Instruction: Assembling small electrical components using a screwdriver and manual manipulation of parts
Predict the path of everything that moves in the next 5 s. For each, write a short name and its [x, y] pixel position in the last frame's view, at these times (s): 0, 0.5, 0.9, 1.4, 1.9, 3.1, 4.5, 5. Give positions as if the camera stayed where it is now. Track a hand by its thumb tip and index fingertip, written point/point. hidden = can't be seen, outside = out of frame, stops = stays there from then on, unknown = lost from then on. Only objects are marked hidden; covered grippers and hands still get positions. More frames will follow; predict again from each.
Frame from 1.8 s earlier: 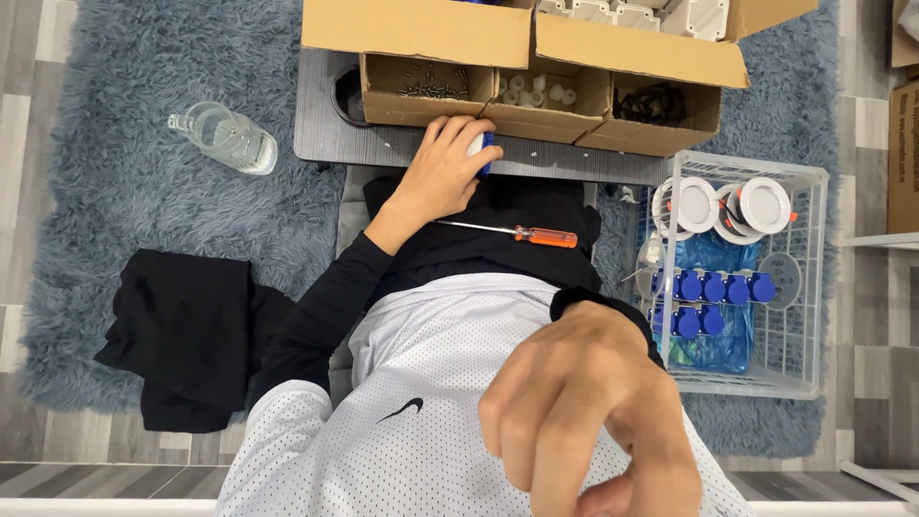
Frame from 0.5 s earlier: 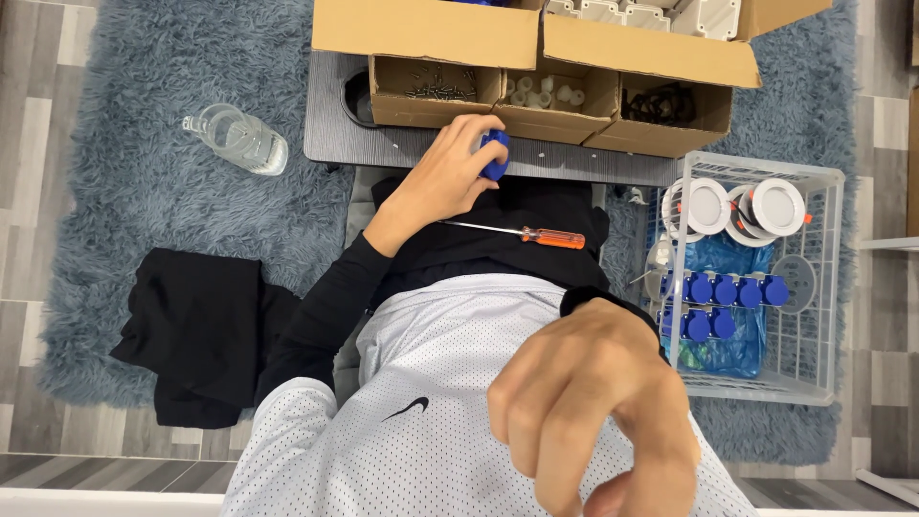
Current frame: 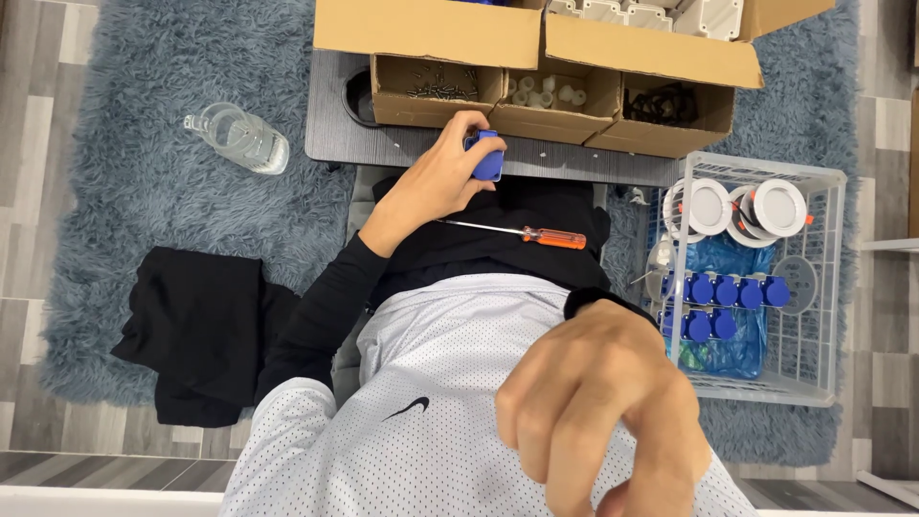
blue flip-lid socket: [487, 155] [485, 154] [484, 151] [487, 190] [503, 193] [440, 184] [433, 202] [431, 202]
left hand: [491, 187]/[500, 148] [486, 183]/[495, 143] [487, 178]/[492, 142] [508, 218]/[488, 182] [520, 216]/[499, 187] [447, 187]/[437, 162] [454, 186]/[453, 194] [456, 186]/[450, 199]
right hand: [588, 506]/outside [596, 507]/outside [591, 424]/[601, 405] [519, 175]/[514, 157] [537, 162]/[532, 165] [535, 252]/[542, 233] [549, 255]/[552, 242] [549, 254]/[552, 238]

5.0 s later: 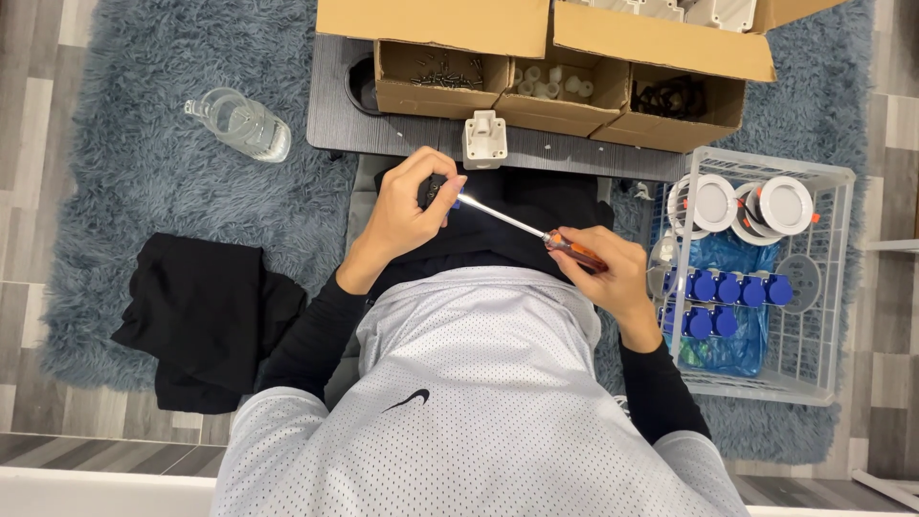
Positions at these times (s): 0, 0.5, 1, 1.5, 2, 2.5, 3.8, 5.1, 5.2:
orange-handled screwdriver: [534, 233] [525, 234] [523, 236] [521, 235] [516, 239] [508, 241] [506, 240] stops
right hand: [554, 247]/[557, 232] [543, 254]/[547, 235] [544, 261]/[541, 243] [542, 260]/[544, 239] [533, 262]/[534, 243] [524, 262]/[528, 242] [526, 261]/[528, 241] [518, 266]/[508, 256] [515, 270]/[513, 251]

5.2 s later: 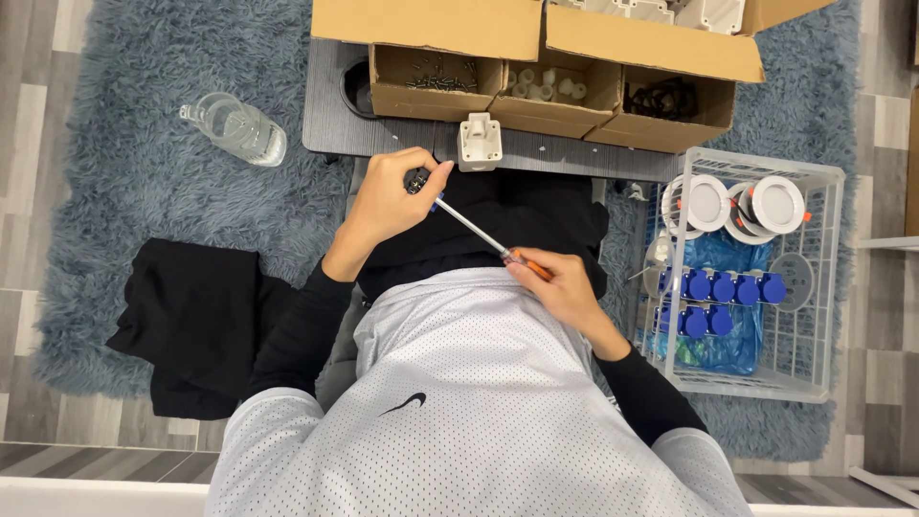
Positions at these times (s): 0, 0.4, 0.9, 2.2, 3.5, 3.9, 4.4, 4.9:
orange-handled screwdriver: [495, 244] [496, 241] [492, 240] [490, 238] [489, 246] [491, 247] [493, 243] [506, 226]
left hand: [448, 162]/[435, 190] [445, 160]/[433, 187] [441, 158]/[431, 185] [441, 158]/[428, 181] [437, 158]/[429, 190] [438, 161]/[431, 191] [437, 158]/[430, 188] [449, 183]/[427, 163]
right hand: [511, 270]/[508, 252] [511, 265]/[509, 246] [507, 264]/[506, 244] [509, 261]/[511, 240] [507, 270]/[502, 255] [509, 269]/[506, 251] [509, 267]/[508, 249] [525, 245]/[526, 226]

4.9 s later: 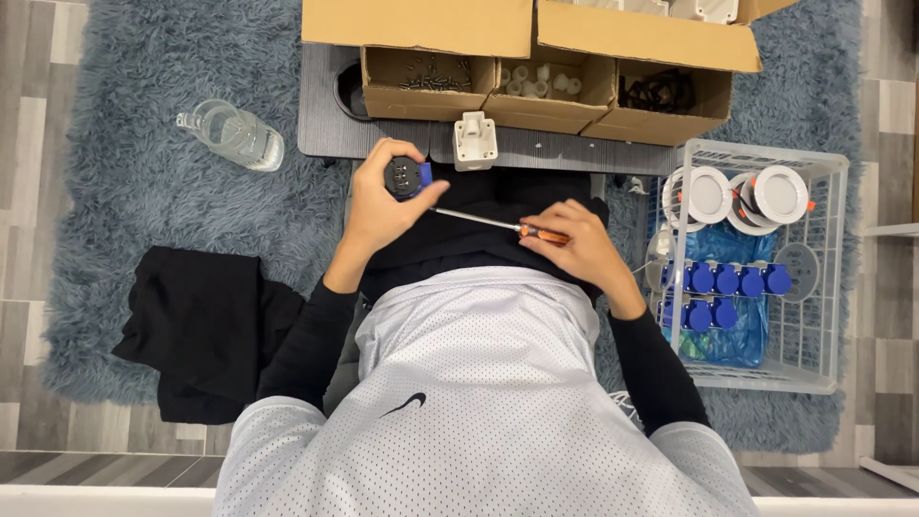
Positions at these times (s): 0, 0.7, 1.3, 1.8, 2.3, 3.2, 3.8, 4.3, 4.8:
blue flip-lid socket: [408, 178] [465, 203] [488, 229] [497, 243] stops
left hand: [445, 183]/[421, 164] [462, 178]/[485, 182] [473, 195]/[503, 207] [490, 208]/[508, 260] [478, 203]/[508, 234] [483, 196]/[508, 241] [491, 214]/[517, 255] [487, 212]/[511, 253] [485, 210]/[506, 251]
right hand: [525, 242]/[524, 223] [504, 226]/[509, 184] [475, 250]/[487, 200] [546, 204]/[521, 219] [478, 274]/[491, 224] [474, 274]/[489, 218] [549, 211]/[511, 227] [545, 223]/[504, 224] [542, 228]/[503, 220]

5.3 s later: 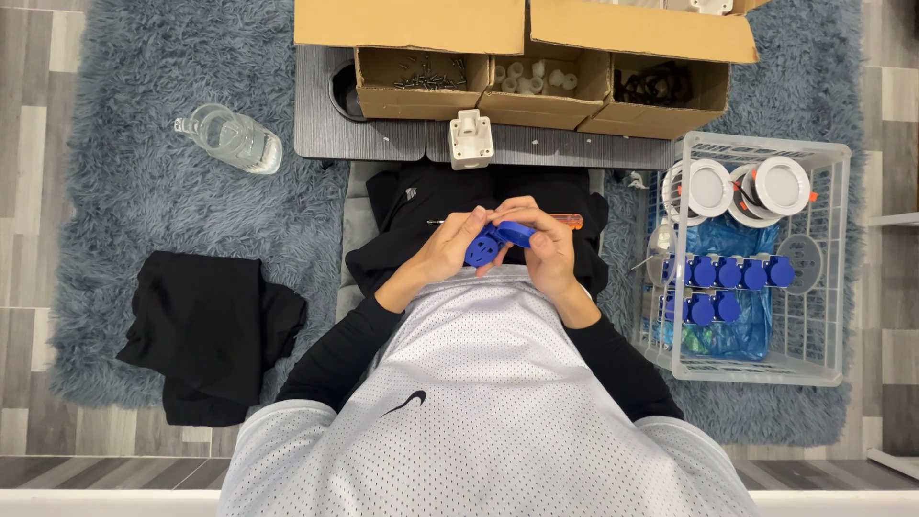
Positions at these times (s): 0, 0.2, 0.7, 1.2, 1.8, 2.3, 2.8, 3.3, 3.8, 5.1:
blue flip-lid socket: [492, 244] [488, 243] [494, 242] [491, 244] [487, 237] [495, 222] [496, 217] [495, 214] [496, 212] hidden
left hand: [480, 208]/[515, 245] [478, 201]/[514, 242] [480, 205]/[509, 249] [484, 207]/[512, 251] [485, 211]/[516, 224] [490, 219]/[503, 194] [505, 238]/[504, 192] [503, 241]/[500, 187] [485, 211]/[495, 186] outside
right hand: [535, 234]/[498, 220] [501, 266]/[490, 219] [544, 220]/[499, 223] [535, 241]/[497, 220] [468, 256]/[493, 212] [479, 240]/[506, 201] [505, 232]/[513, 187] [500, 225]/[508, 193] [499, 228]/[504, 205] [543, 205]/[538, 180]

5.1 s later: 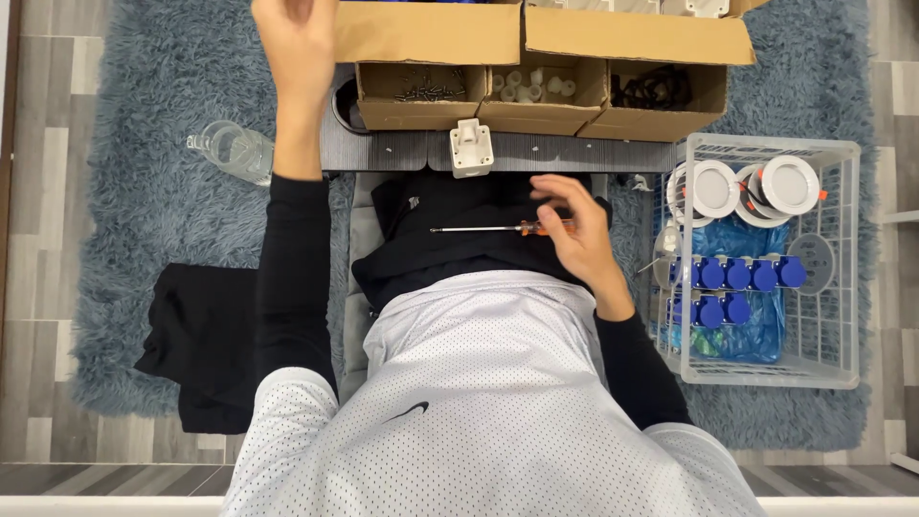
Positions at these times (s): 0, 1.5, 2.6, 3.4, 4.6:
left hand: outside [473, 174]/[447, 121] [483, 179]/[454, 139] stops
right hand: [540, 209]/[535, 185] [534, 175]/[540, 148] [474, 149]/[466, 140] [465, 149]/[458, 148] [471, 149]/[462, 150]

